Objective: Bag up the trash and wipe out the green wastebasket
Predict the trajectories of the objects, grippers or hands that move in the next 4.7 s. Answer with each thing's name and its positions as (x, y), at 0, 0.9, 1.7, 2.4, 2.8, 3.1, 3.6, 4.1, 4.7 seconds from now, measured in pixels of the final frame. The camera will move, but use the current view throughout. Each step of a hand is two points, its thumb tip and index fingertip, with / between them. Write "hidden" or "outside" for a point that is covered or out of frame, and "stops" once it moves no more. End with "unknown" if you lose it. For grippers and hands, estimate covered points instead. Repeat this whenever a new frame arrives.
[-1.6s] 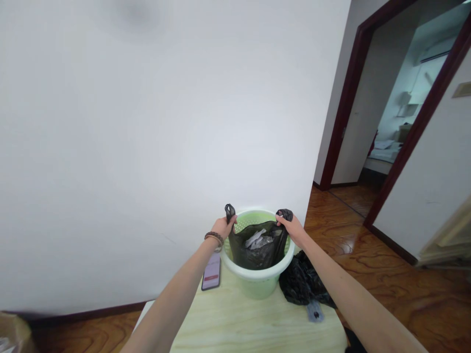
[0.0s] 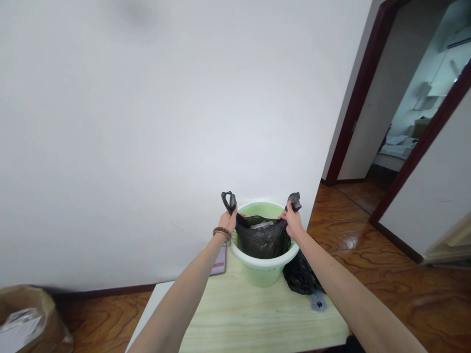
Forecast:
filled black trash bag: (262, 238) (264, 226) (250, 218) (226, 278) (241, 295) (244, 276) (245, 286) (242, 282) (243, 283)
left hand: (238, 207)/(243, 217) (235, 177)/(235, 181) (199, 140)/(209, 150) (203, 183)/(210, 192) (231, 235)/(233, 244) (221, 226)/(225, 230) (228, 252)/(227, 252) (233, 245)/(229, 247) (218, 239)/(220, 247)
right hand: (287, 200)/(287, 211) (277, 179)/(279, 181) (282, 136)/(276, 148) (249, 184)/(245, 195) (260, 236)/(258, 235) (259, 226)/(255, 229) (255, 223)/(258, 235) (246, 227)/(247, 232) (252, 247)/(250, 222)

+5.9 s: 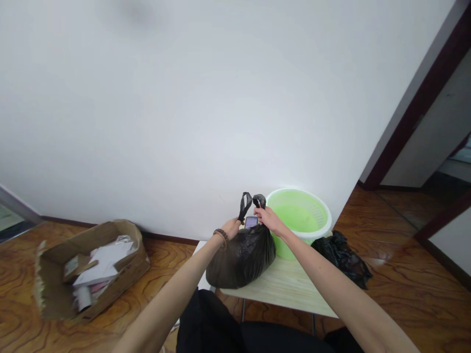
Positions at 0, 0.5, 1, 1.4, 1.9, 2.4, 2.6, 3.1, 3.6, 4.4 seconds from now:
left hand: (240, 223)/(243, 225) (246, 235)/(249, 231) (258, 235)/(255, 220) (258, 230)/(254, 236) (259, 231)/(253, 238) (251, 219)/(259, 224) (247, 216)/(254, 223) (246, 223)/(250, 220) (251, 228)/(250, 224) (239, 229)/(243, 226)
right hand: (256, 211)/(255, 215) (253, 214)/(253, 216) (246, 211)/(245, 215) (250, 208)/(250, 214) (248, 208)/(254, 215) (265, 211)/(261, 213) (268, 210)/(263, 211) (264, 230)/(260, 227) (266, 244)/(259, 238) (257, 224)/(252, 219)

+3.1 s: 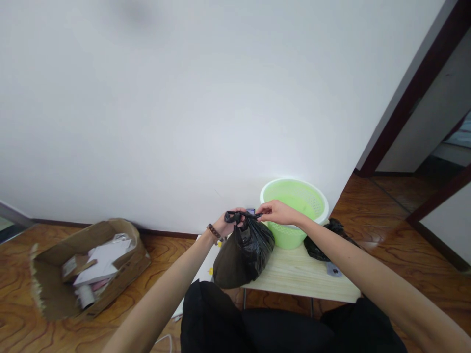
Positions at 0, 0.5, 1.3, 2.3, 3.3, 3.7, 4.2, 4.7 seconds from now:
filled black trash bag: (244, 254) (244, 256) (241, 249) (249, 265) stops
left hand: (241, 215)/(245, 212) (246, 221)/(246, 216) (234, 221)/(238, 219) (240, 228)/(239, 225) (217, 229)/(217, 230) (219, 227)/(216, 232) (215, 228)/(211, 234) (225, 256)/(228, 244)
right hand: (259, 222)/(255, 219) (262, 236)/(255, 230) (252, 216)/(247, 211) (258, 222)/(258, 232) (271, 230)/(268, 224) (277, 236)/(278, 232) (292, 245)/(294, 239) (286, 258)/(283, 254)

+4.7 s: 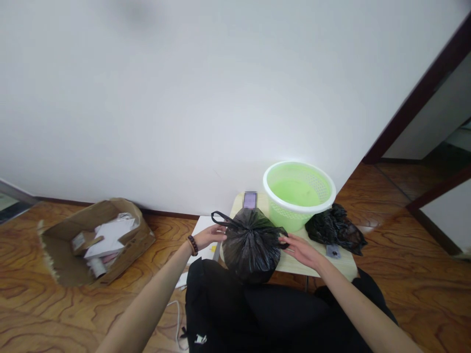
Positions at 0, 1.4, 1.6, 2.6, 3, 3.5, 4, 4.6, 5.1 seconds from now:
left hand: (224, 237)/(228, 226) (231, 211)/(232, 217) (227, 210)/(229, 216) (231, 211)/(233, 216) (230, 211)/(233, 217) (231, 213)/(232, 219) (233, 212)/(238, 214) (237, 210)/(240, 217) (239, 213)/(240, 220)
right hand: (286, 241)/(284, 237) (270, 223)/(268, 232) (281, 223)/(278, 232) (262, 252)/(258, 226) (262, 228)/(259, 229) (279, 217)/(279, 230) (269, 242)/(269, 225) (270, 219)/(266, 227) (272, 217)/(272, 225)

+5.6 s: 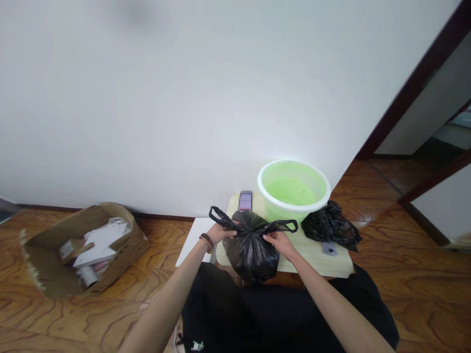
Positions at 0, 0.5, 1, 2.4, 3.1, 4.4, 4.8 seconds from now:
left hand: (235, 234)/(238, 224) (243, 216)/(243, 214) (242, 212)/(245, 215) (240, 214)/(240, 220) (245, 217)/(245, 223) (261, 231)/(257, 238) (256, 221)/(259, 227)
right hand: (264, 238)/(265, 238) (257, 226)/(254, 228) (259, 222)/(256, 229) (264, 220)/(266, 227) (265, 223)/(265, 229) (263, 225)/(260, 219) (262, 239)/(270, 247)

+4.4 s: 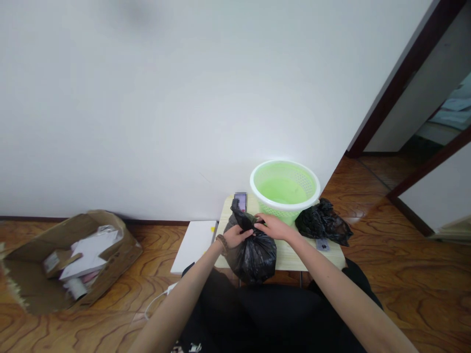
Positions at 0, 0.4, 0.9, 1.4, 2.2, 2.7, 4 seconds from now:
left hand: (253, 232)/(250, 239) (248, 222)/(252, 228) (249, 230)/(251, 231) (253, 230)/(249, 234) (249, 233)/(250, 229) (250, 233)/(251, 229) (236, 240)/(238, 235)
right hand: (256, 225)/(253, 220) (255, 239)/(263, 247) (260, 256)/(265, 262) (252, 244)/(257, 233) (257, 240)/(260, 248) (253, 229)/(249, 231) (261, 235)/(259, 237)

